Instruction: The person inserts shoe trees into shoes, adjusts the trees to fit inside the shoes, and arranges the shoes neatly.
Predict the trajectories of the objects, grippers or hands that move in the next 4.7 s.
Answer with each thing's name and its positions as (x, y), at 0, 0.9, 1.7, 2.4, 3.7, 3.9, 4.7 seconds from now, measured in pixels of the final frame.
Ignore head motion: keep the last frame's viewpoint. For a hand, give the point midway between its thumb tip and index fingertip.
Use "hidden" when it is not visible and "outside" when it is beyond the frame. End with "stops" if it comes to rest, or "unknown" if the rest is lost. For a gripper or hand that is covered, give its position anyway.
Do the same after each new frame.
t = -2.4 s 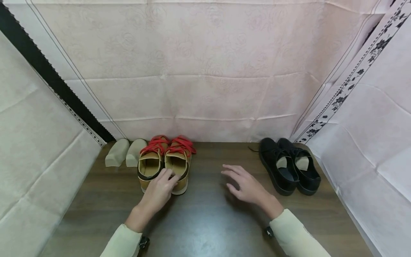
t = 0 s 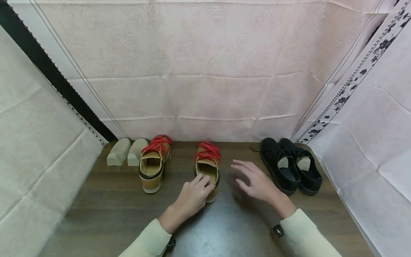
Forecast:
tan shoe with red laces: (207, 168) (218, 173) (224, 176) stops
left hand: (208, 187) (221, 196) (228, 199) (224, 196) (178, 168) (172, 166) (145, 154)

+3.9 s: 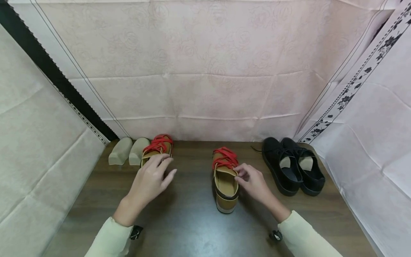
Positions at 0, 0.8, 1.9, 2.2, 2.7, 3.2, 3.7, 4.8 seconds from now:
left hand: (173, 166) (146, 154) (134, 151) (135, 152) (135, 154) (135, 154) (134, 155) (127, 148)

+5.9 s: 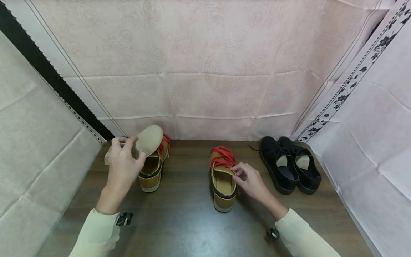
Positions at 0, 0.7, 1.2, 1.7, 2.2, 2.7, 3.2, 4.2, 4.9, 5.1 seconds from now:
beige foam shoe tree: (148, 141) (164, 149) (176, 156) (188, 167) (199, 177) (209, 184) (217, 183) (224, 183) stops
left hand: (137, 144) (153, 152) (166, 159) (178, 168) (189, 174) (202, 180) (211, 177) (222, 177) (225, 176) (226, 177)

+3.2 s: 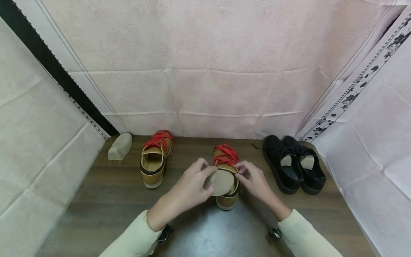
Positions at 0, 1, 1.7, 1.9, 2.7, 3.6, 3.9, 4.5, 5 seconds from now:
beige foam shoe tree: (220, 182) (227, 182) stops
left hand: (214, 176) (225, 176) (228, 175) (229, 175) (230, 176) (226, 174) (226, 175) (226, 172) (227, 171)

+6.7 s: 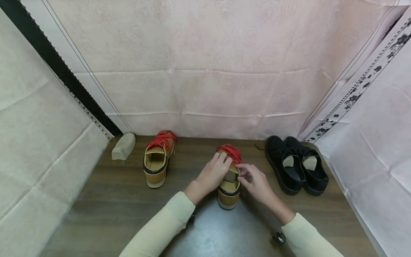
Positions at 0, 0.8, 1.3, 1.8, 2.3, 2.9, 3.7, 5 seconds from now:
tan shoe with red laces: (229, 175) (228, 175) (228, 175) (228, 175) (235, 174) (245, 172) (256, 166) (261, 163)
beige foam shoe tree: (229, 176) (228, 175) (228, 175) (228, 176) (235, 174) (246, 172) (256, 166) (263, 163)
left hand: (227, 165) (220, 166) (210, 167) (201, 171) (204, 175) (211, 177) (222, 181) (223, 180)
right hand: (236, 173) (233, 185) (225, 196) (225, 195) (233, 194) (244, 190) (256, 182) (269, 180)

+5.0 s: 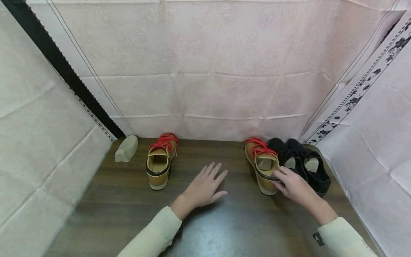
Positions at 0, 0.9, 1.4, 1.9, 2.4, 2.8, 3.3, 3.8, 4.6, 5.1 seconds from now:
tan shoe with red laces: (161, 160) (161, 160) (161, 160) (161, 160) (161, 160) (161, 160) (163, 160) (170, 161) (184, 163) (195, 164)
left hand: (225, 182) (207, 174) (189, 172) (168, 173) (155, 175) (155, 175) (157, 175) (163, 177) (182, 178) (195, 181)
right hand: (271, 182) (265, 178) (248, 179) (234, 179) (231, 180) (230, 178) (227, 175) (224, 174) (224, 171) (222, 170)

